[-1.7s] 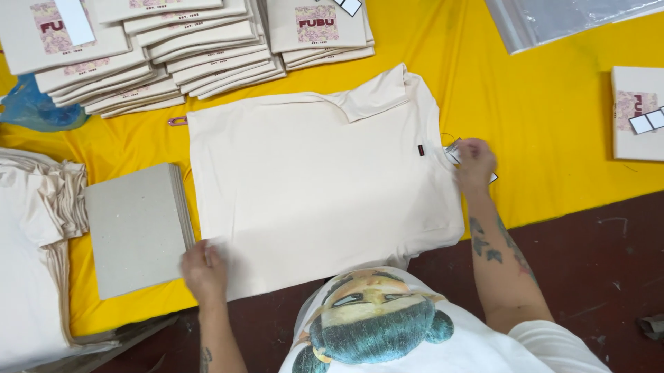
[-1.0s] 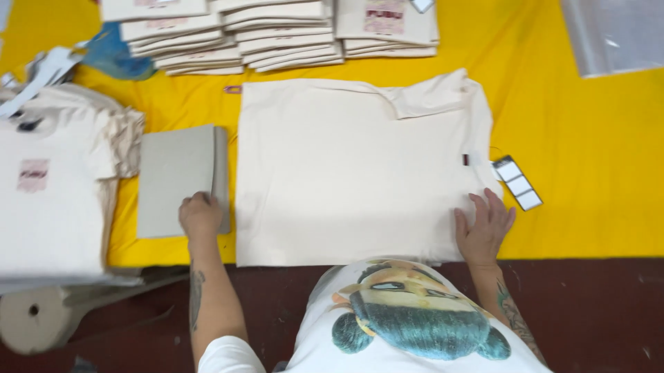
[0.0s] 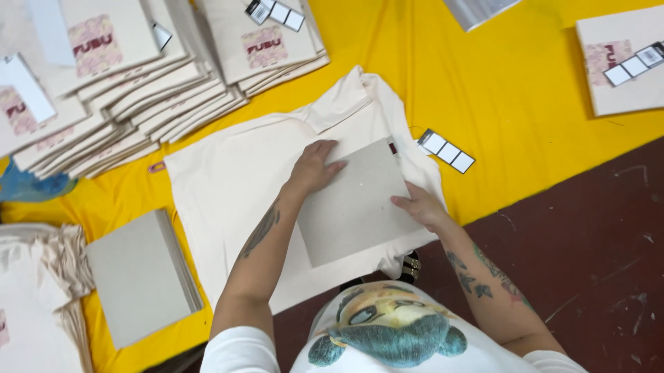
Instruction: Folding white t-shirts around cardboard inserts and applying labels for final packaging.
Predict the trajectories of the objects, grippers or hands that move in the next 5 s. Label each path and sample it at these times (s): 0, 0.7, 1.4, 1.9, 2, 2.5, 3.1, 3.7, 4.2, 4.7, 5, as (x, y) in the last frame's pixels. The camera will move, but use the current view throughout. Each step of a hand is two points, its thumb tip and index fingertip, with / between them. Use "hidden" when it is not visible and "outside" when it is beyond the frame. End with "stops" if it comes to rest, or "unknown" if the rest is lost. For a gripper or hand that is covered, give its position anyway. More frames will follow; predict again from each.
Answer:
white t-shirt with hang tag: (303, 197) (303, 197) (303, 197) (303, 197) (303, 197) (300, 192) (306, 195) (312, 215) (314, 214) (327, 212) (330, 207)
gray cardboard insert: (353, 202) (365, 157) (365, 154) (366, 155) (366, 156) (371, 153) (369, 158) (341, 202) stops
left hand: (342, 164)/(335, 145) (361, 122)/(358, 111) (363, 120)/(360, 114) (364, 122)/(360, 115) (363, 120)/(359, 111) (334, 87)/(318, 72) (333, 105)/(317, 96) (374, 194)/(378, 185) (218, 158)/(222, 146) (192, 250)/(189, 245) (195, 220)/(178, 211)
right hand: (389, 197)/(398, 180) (405, 149)/(413, 134) (363, 158)/(368, 137) (361, 154)/(367, 133) (361, 154)/(366, 133) (361, 156)/(367, 131) (368, 159)/(369, 136) (377, 152)/(383, 129) (376, 155)/(367, 137) (371, 149)/(372, 143) (363, 152)/(370, 135)

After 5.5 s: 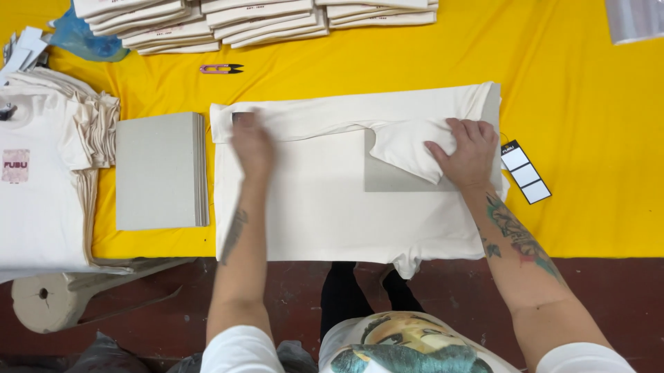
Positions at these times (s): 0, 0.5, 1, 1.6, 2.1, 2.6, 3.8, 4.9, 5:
white t-shirt with hang tag: (355, 176) (363, 176) (371, 180) (373, 177) (371, 179) (371, 187) (359, 184) (364, 185) (359, 182)
left hand: (253, 124)/(253, 110) (367, 147)/(373, 145) (484, 95)/(476, 87) (485, 96)/(483, 92) (455, 197)/(465, 185) (456, 203)/(457, 203) (401, 202)/(410, 194) (412, 282)/(414, 269) (418, 303)/(403, 284)
right hand: (427, 139)/(448, 120) (430, 140)/(460, 121) (441, 141)/(461, 124) (452, 133)/(465, 122) (465, 127)/(459, 122) (464, 136)/(461, 127) (441, 151)/(450, 132) (430, 158)/(445, 142) (435, 156)/(449, 142)

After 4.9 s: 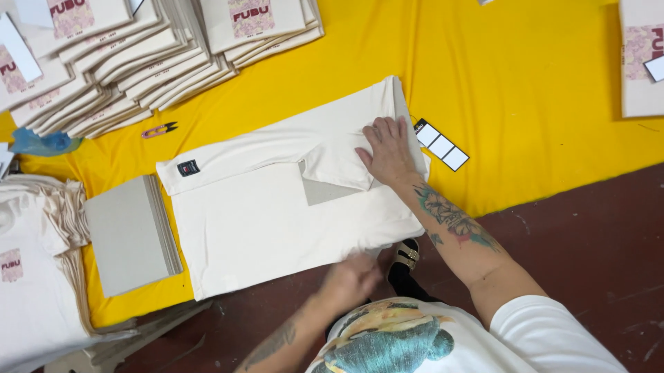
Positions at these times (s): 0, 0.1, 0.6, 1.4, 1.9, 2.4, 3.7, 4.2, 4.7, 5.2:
white t-shirt with hang tag: (296, 192) (296, 190) (281, 180) (283, 176) (270, 173) (278, 170) (276, 170) (284, 177) stops
left hand: (373, 267)/(374, 254) (385, 286)/(373, 272) (323, 165)/(346, 174) (178, 240)/(179, 227) (164, 232)/(156, 218) (182, 237)/(187, 233) (333, 152)/(339, 153) (358, 136)/(360, 135) (364, 134)/(361, 131) (205, 202)/(177, 193)
right hand: (357, 149)/(365, 131) (358, 146)/(366, 130) (377, 134)/(372, 142) (370, 136)/(376, 127) (370, 133)/(373, 126) (367, 134)/(374, 131) (379, 133)/(378, 126) (376, 128)/(380, 125) (346, 167)/(350, 155) (334, 181)/(343, 147)

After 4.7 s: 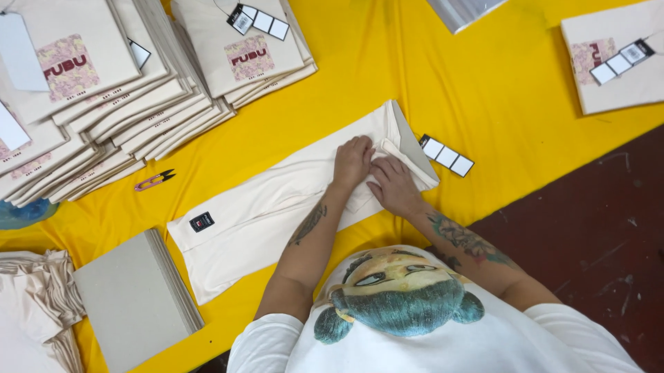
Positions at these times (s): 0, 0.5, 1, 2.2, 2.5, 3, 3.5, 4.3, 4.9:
left hand: (373, 149)/(370, 147) (222, 241)/(193, 236) (213, 245)/(203, 230) (180, 291)/(176, 272) (191, 256)/(189, 246) (187, 252)/(188, 247) (191, 258)/(192, 252) (284, 204)/(286, 201) (231, 243)/(230, 231)
right hand: (366, 182)/(368, 170) (357, 197)/(362, 163) (355, 202)/(364, 163) (354, 196)/(362, 161) stops

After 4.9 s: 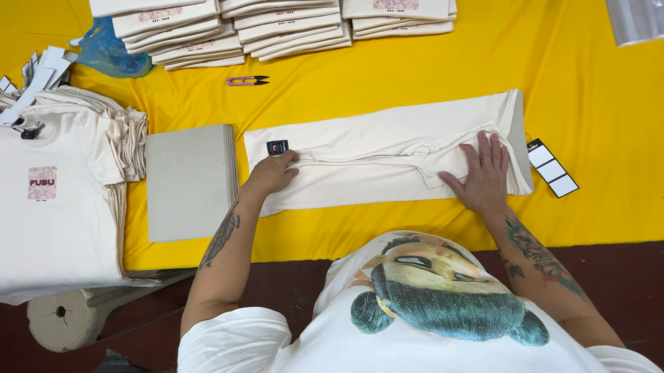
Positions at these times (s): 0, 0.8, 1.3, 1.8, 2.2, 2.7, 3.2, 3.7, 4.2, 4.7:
white t-shirt with hang tag: (386, 155) (386, 156) (388, 156) (390, 156) (388, 156) (442, 147) (490, 140) (476, 143) (479, 148) (483, 146)
left hand: (295, 172)/(297, 162) (297, 162)/(297, 159) (256, 158)/(250, 145) (259, 206)/(250, 207) (263, 180)/(241, 175) (386, 127)/(375, 117) (546, 138)/(534, 123) (455, 178)/(454, 157) (462, 192)/(471, 166) (463, 193)/(471, 168)
right hand: (439, 173)/(462, 144) (440, 173)/(463, 143) (442, 173)/(464, 145) (443, 173)/(464, 145) (444, 173)/(465, 144) (440, 179)/(468, 144) (442, 181)/(469, 149) (461, 194)/(479, 166) (561, 179)/(557, 195) (592, 163)/(592, 170)

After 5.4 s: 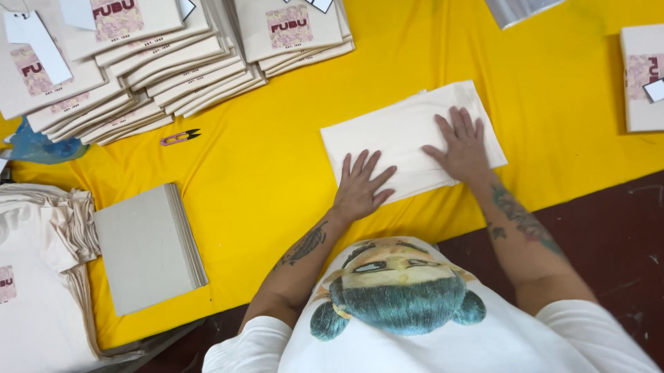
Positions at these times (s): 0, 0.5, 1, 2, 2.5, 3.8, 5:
white t-shirt with hang tag: (410, 142) (410, 151) (415, 144) (381, 172) (383, 169) (372, 180) (364, 170)
left hand: (393, 193)/(394, 169) (361, 164)/(357, 156) (358, 161)/(403, 164) (337, 151)/(340, 142) (431, 148)/(434, 140) (398, 117)/(411, 96) (416, 180)/(429, 177)
right hand: (423, 149)/(437, 118) (438, 137)/(444, 114) (486, 102)/(483, 92) (456, 168)/(465, 161) (457, 162)/(471, 152) (393, 144)/(386, 135) (430, 164)/(414, 167)

